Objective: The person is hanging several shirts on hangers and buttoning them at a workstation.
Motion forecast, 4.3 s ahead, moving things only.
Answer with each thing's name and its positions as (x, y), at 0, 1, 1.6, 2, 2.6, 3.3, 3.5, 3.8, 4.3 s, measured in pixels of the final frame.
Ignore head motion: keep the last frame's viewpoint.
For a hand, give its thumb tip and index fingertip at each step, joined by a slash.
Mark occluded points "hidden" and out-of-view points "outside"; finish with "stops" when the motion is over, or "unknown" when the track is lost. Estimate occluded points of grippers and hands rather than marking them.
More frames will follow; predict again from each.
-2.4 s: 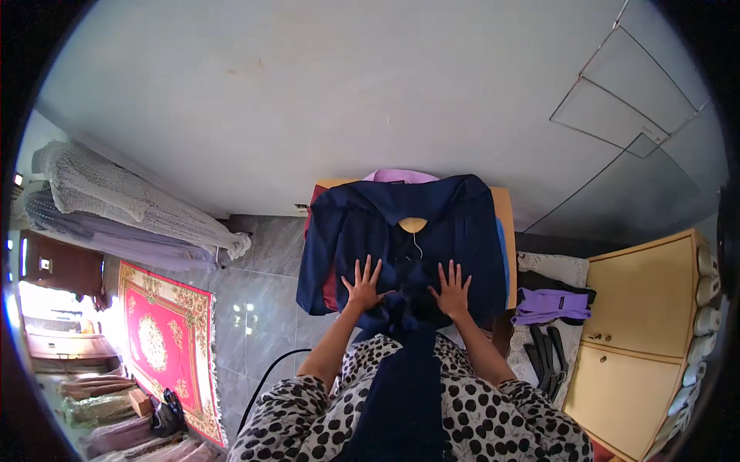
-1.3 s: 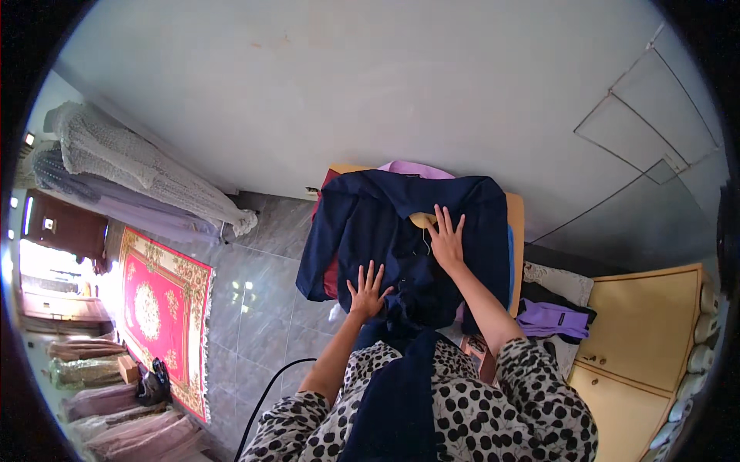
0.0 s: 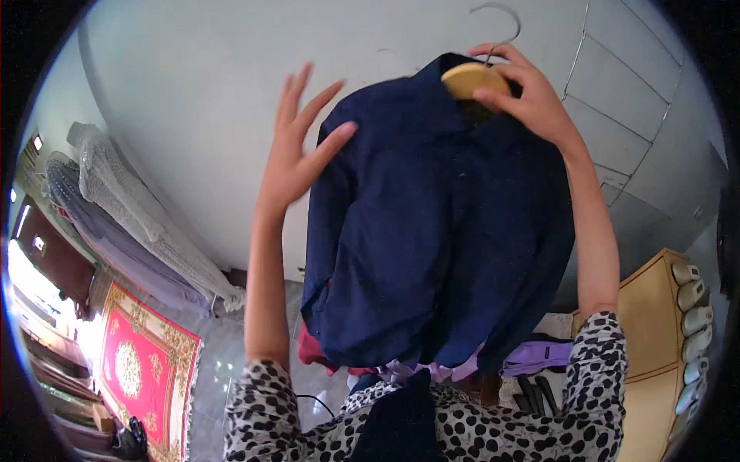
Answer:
navy shirt on a wooden hanger: (437, 219) (448, 181) (431, 129) (417, 157) (479, 135) (465, 332) (402, 310) (370, 325) (379, 318)
left hand: (357, 140)/(336, 91) (392, 52)/(382, 40) outside (355, 8)/outside (369, 181)/(364, 163) (193, 279)/(183, 275) (186, 279)/(178, 267) (289, 273)/(268, 227) (317, 259)/(304, 241)
right hand: (481, 94)/(484, 84) (553, 67)/(564, 49) (600, 69)/(586, 51) (552, 44)/(556, 32) (568, 16)/(581, 15) (684, 233)/(696, 208) (615, 195)/(621, 167) (450, 231)/(446, 217) (477, 224)/(476, 207)

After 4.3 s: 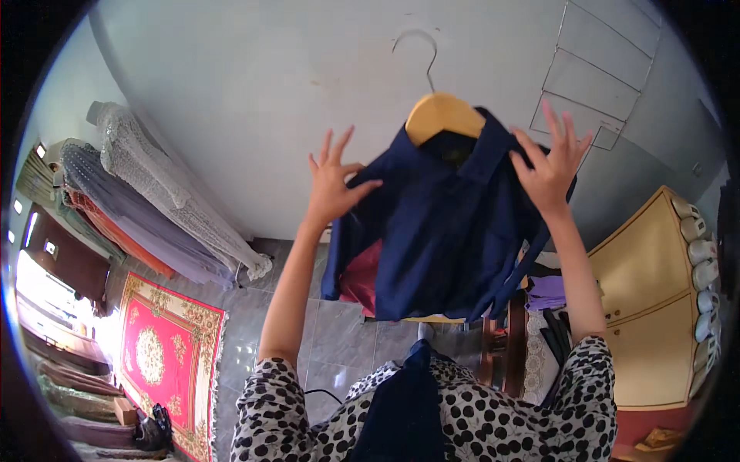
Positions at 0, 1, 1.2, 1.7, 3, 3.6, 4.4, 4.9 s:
navy shirt on a wooden hanger: (442, 231) outside (490, 460) (440, 302) (435, 267) stops
left hand: (379, 187)/(364, 174) (296, 383)/(275, 357) (288, 371)/(282, 326) (384, 204)/(378, 171) (401, 264)/(403, 244) (366, 252)/(362, 240) (348, 219)/(343, 217) (366, 240)/(363, 237)
right hand: (515, 150)/(515, 133) (646, 355)/(683, 334) (663, 321)/(690, 300) (506, 206)/(515, 196) (462, 264)/(463, 248) (506, 265)/(511, 251) (531, 238)/(533, 232) (490, 239)/(493, 237)

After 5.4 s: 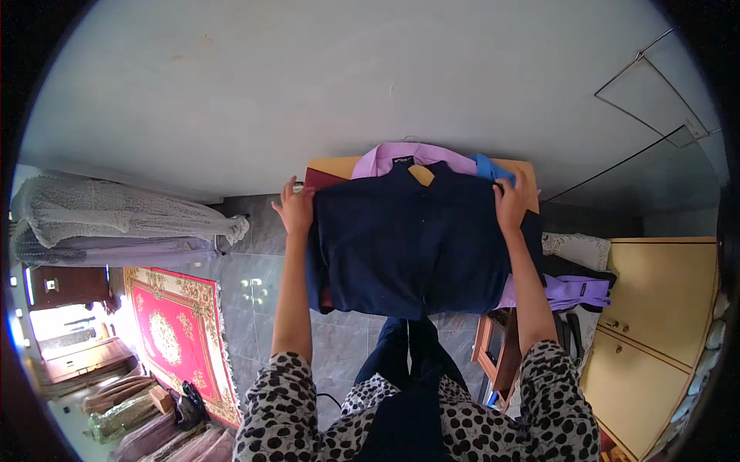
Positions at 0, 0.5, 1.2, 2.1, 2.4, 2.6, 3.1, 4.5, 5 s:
left hand: (310, 196)/(308, 188) (376, 300)/(361, 273) (401, 262)/(394, 235) (407, 292)/(395, 264) (413, 308)/(403, 276) (406, 316)/(403, 281) (369, 258)/(360, 233) (400, 257)/(392, 230) (383, 263)/(375, 236)
right hand: (495, 184)/(500, 177) (438, 310)/(438, 286) (433, 305)/(431, 278) (412, 337)/(418, 333) (417, 332)/(422, 321) (425, 326)/(426, 315) (482, 249)/(486, 226) (437, 253)/(442, 227) (463, 269)/(474, 246)

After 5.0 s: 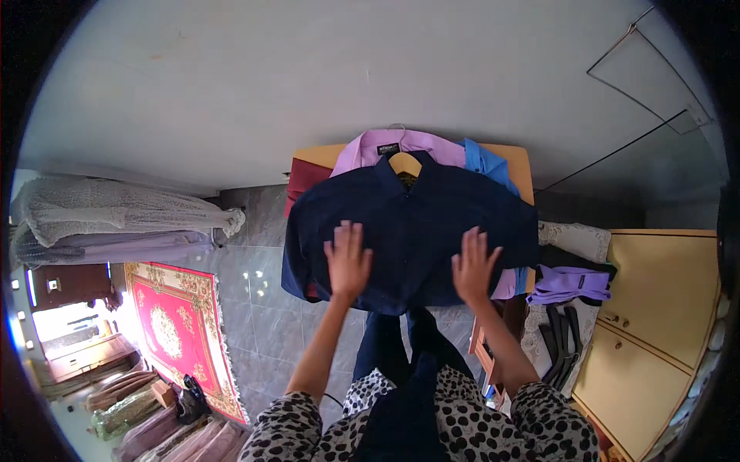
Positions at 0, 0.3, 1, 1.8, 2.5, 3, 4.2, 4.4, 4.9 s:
left hand: (372, 252)/(362, 225) (413, 250)/(418, 227) (413, 248)/(417, 225) unknown
right hand: (453, 259)/(464, 235) (439, 321)/(436, 299) (477, 317)/(471, 308) (497, 309)/(501, 313) (429, 260)/(436, 236) unknown

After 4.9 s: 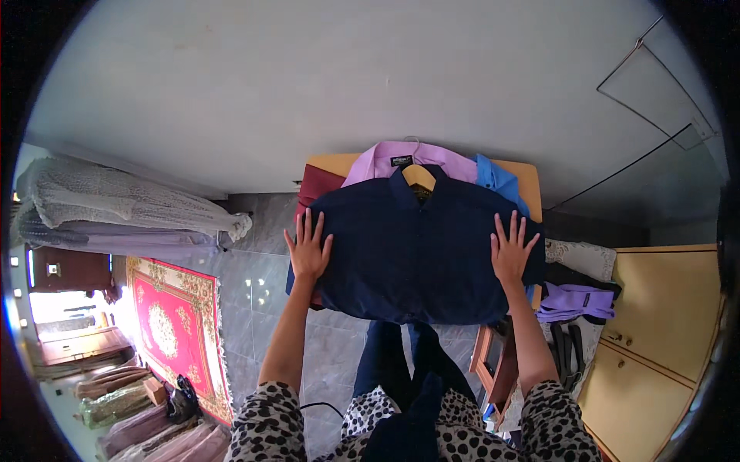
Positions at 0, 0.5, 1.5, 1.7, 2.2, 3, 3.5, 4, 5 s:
left hand: (333, 235)/(325, 211) (363, 204)/(359, 182) (400, 264)/(395, 239) (375, 263)/(373, 240) (393, 278)/(395, 257) (352, 284)/(351, 262) (406, 257)/(407, 234) (392, 250)/(384, 225) (368, 231)/(357, 205)
right hand: (493, 233)/(498, 212) (462, 211)/(468, 188) (431, 259)/(436, 235) (467, 255)/(474, 232) (426, 287)/(427, 265) (465, 283)/(470, 263) (434, 256)/(438, 234) (434, 255)/(439, 232) (474, 232)/(486, 212)

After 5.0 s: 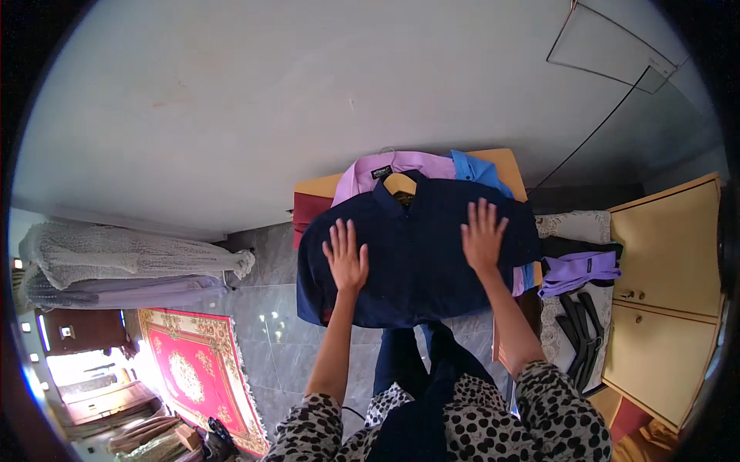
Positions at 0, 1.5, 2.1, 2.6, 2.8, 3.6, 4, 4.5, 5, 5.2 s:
navy shirt on a wooden hanger: (414, 254) (414, 254) (414, 254) (414, 254) (412, 259) (421, 259) (420, 259) (399, 218) (412, 233) (413, 243)
left hand: (364, 244)/(348, 221) (395, 281)/(384, 259) (370, 282)/(358, 260) unknown
right hand: (464, 225)/(472, 203) (419, 276)/(417, 254) (459, 261)/(457, 242) (416, 201)/(417, 181) (417, 198)/(422, 182) (435, 169)/(450, 157) (445, 165)/(473, 153) outside (399, 115)/(408, 102) (406, 138)/(411, 122)

